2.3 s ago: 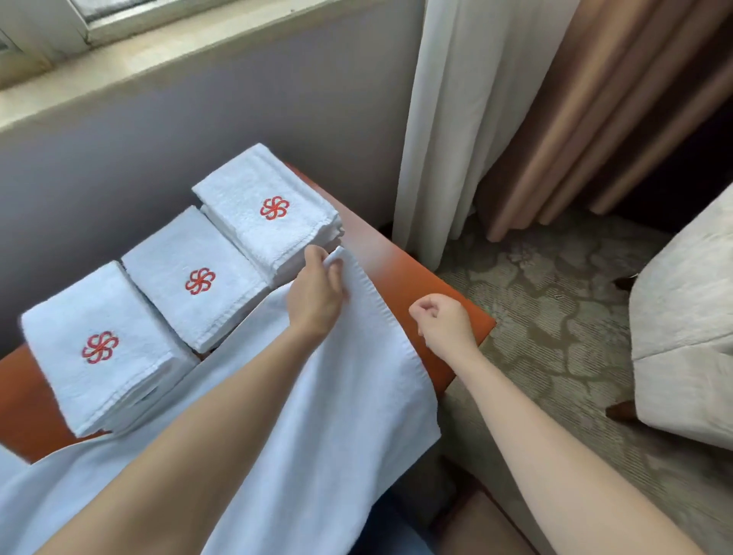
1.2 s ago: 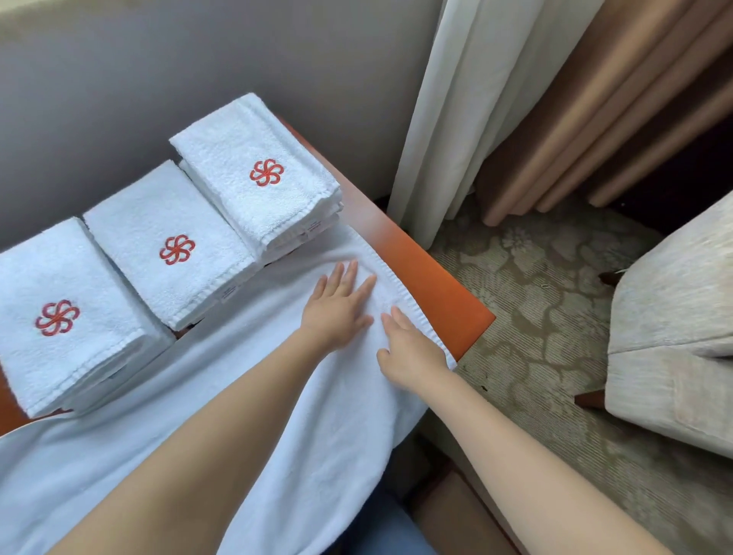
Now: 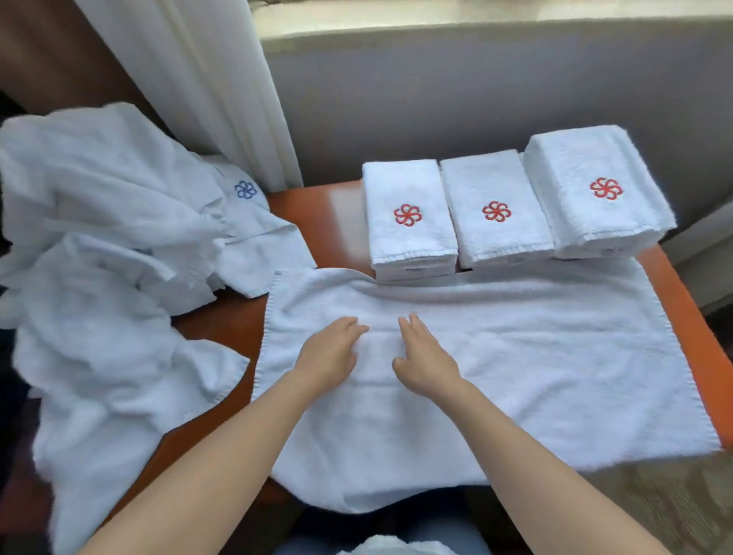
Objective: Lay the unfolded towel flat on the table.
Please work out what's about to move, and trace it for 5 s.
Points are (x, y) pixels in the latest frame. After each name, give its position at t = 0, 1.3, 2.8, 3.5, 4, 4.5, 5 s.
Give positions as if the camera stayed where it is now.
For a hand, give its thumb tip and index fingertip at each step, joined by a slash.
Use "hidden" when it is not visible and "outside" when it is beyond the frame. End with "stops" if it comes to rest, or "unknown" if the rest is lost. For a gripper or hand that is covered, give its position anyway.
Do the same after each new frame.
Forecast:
white towel with red flower emblem: (475, 366) (415, 386) (420, 374) (419, 385) (424, 390) (446, 383) (444, 384)
left hand: (352, 345)/(366, 319) (331, 298)/(343, 273) (324, 302)/(326, 297) (327, 348)/(329, 351) (512, 312)/(505, 309) (536, 302)/(523, 282) (536, 308)/(529, 289)
right hand: (404, 356)/(403, 315) (466, 306)/(462, 282) (498, 310)/(494, 309) (496, 375)/(481, 363) (581, 323)/(566, 312) (585, 297)/(580, 280) (585, 302)/(573, 287)

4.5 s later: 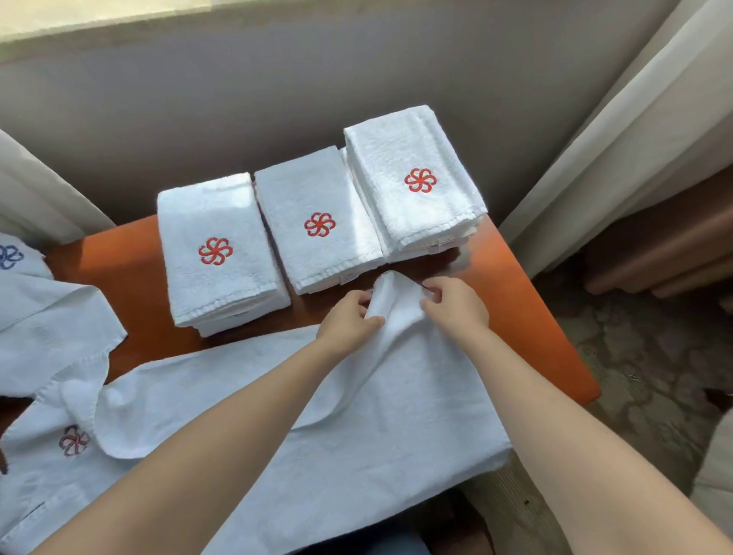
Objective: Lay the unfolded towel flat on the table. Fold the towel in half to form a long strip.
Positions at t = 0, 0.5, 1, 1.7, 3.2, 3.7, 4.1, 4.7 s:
white towel with red flower emblem: (298, 435) (292, 439) (293, 443) (310, 444) (328, 411) (316, 400) (285, 411) (233, 424)
left hand: (381, 317)/(370, 294) (382, 323)/(373, 302) (411, 327)/(407, 318) (404, 343)/(417, 321) (327, 350)/(334, 323) (149, 393)/(159, 365) (69, 411)/(78, 381) (37, 387)/(43, 390)
right hand: (427, 299)/(424, 279) (429, 303)/(418, 288) (445, 275)/(441, 274) (462, 320)/(455, 294) (363, 333)/(351, 300) (208, 379)/(191, 355) (136, 386)/(141, 360) (51, 397)/(47, 396)

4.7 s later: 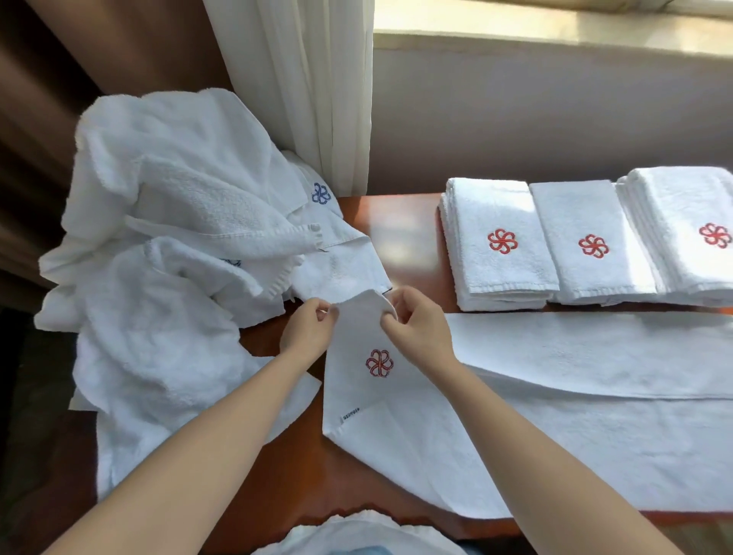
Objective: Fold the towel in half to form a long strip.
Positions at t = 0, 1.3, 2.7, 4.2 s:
white towel with red flower emblem: (544, 395) (546, 408) (555, 379) (530, 386)
left hand: (334, 305)/(332, 308) (376, 407)/(378, 391) (345, 342)/(342, 350) (363, 360)/(366, 329)
right hand: (388, 317)/(388, 315) (409, 398)/(398, 386) (435, 342)/(434, 344) (433, 362)/(427, 345)

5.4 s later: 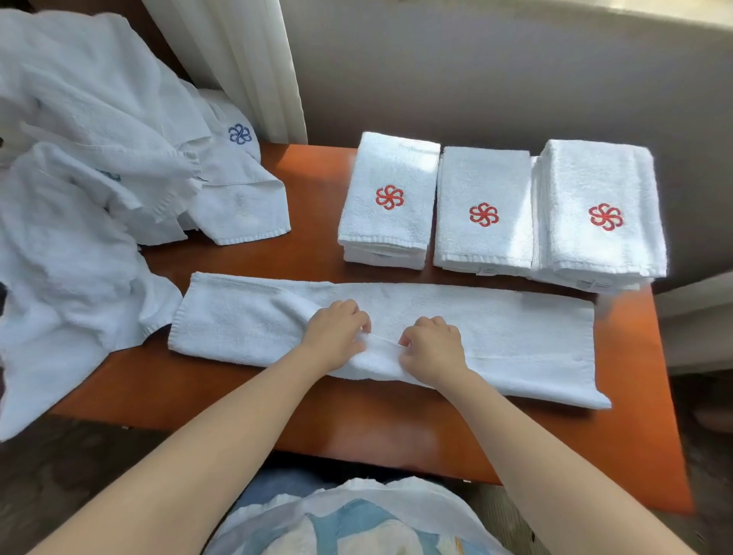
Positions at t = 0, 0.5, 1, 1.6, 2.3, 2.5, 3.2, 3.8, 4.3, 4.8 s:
white towel with red flower emblem: (389, 338) (385, 327) (390, 337) (370, 367) (380, 354) (395, 358) (406, 353) (399, 356) (359, 352) (314, 336)
left hand: (365, 334)/(369, 325) (370, 285)/(370, 287) (391, 315)/(395, 308) (413, 347)/(418, 347) (468, 367)/(467, 369) (497, 340)/(493, 342) (539, 404)/(545, 355) (545, 344)/(556, 353) (448, 298)/(457, 326) (376, 313)/(376, 326)
right hand: (411, 345)/(400, 342) (432, 290)/(425, 293) (445, 316)/(451, 305) (469, 354)/(461, 344) (552, 404)/(542, 397) (575, 380)/(584, 381) (575, 383)/(590, 342) (559, 353)/(585, 311) (432, 331)/(460, 279) (422, 337)/(418, 306)

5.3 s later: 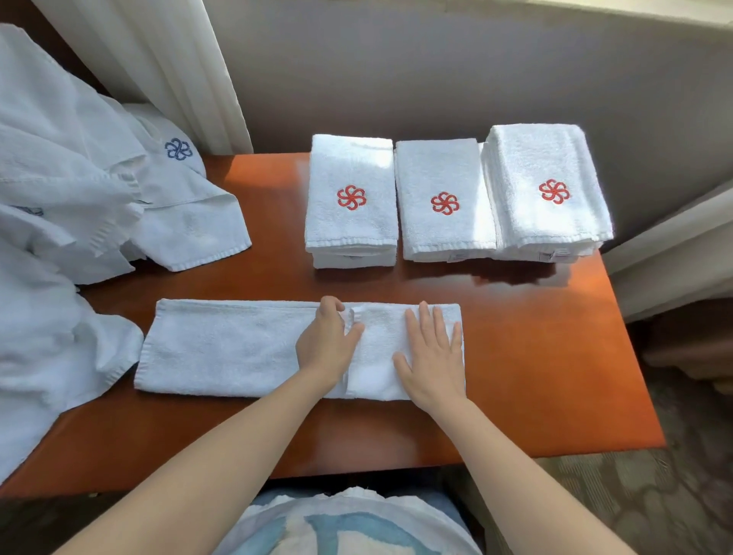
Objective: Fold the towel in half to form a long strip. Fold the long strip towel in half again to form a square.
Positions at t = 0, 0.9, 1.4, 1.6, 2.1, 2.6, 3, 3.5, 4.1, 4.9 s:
white towel with red flower emblem: (292, 349) (306, 343) (332, 350) (299, 348) (288, 361) (278, 366) (281, 364) (311, 363) (400, 361) (403, 346)
left hand: (358, 320)/(342, 313) (387, 401)/(377, 307) (356, 367)/(325, 315) (278, 353)/(243, 321) (162, 364)/(134, 350) (176, 362)/(145, 347) (174, 364)/(159, 366) (263, 319)/(254, 315) (433, 346)/(421, 338) (475, 388)/(465, 376)
right hand: (399, 348)/(411, 305) (409, 361)/(426, 311) (378, 357)/(374, 307) (323, 350)/(310, 305) (184, 327)/(168, 293) (184, 311)/(174, 304) (180, 302)/(170, 307) (230, 287)/(260, 262) (431, 315)/(424, 263) (475, 338)/(473, 289)

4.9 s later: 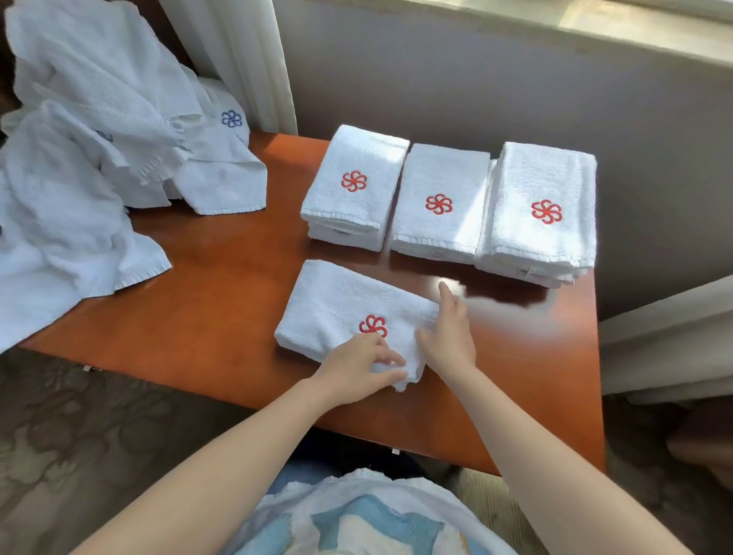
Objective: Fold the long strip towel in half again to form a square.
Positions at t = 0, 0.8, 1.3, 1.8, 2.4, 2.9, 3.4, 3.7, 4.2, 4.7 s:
white towel with red flower emblem: (355, 318) (343, 333) (338, 338) (335, 333) (334, 330) (330, 330) (332, 334) (332, 333) (331, 334) (325, 345)
left hand: (405, 371)/(405, 362) (326, 350)/(332, 360) (301, 276)/(279, 279) (299, 268)/(282, 288) (308, 274)/(293, 272) (309, 327)/(301, 292) (329, 414)/(320, 319) (343, 394)/(323, 318) (310, 356)/(302, 315) (306, 364)/(303, 315)
right hand: (428, 331)/(440, 286) (376, 378)/(367, 366) (363, 284)/(375, 276) (361, 267)/(366, 278) (357, 265)/(359, 270) (351, 317)/(358, 273) (363, 399)/(358, 309) (347, 377)/(363, 311) (356, 344)/(353, 300) (355, 336)/(348, 282)

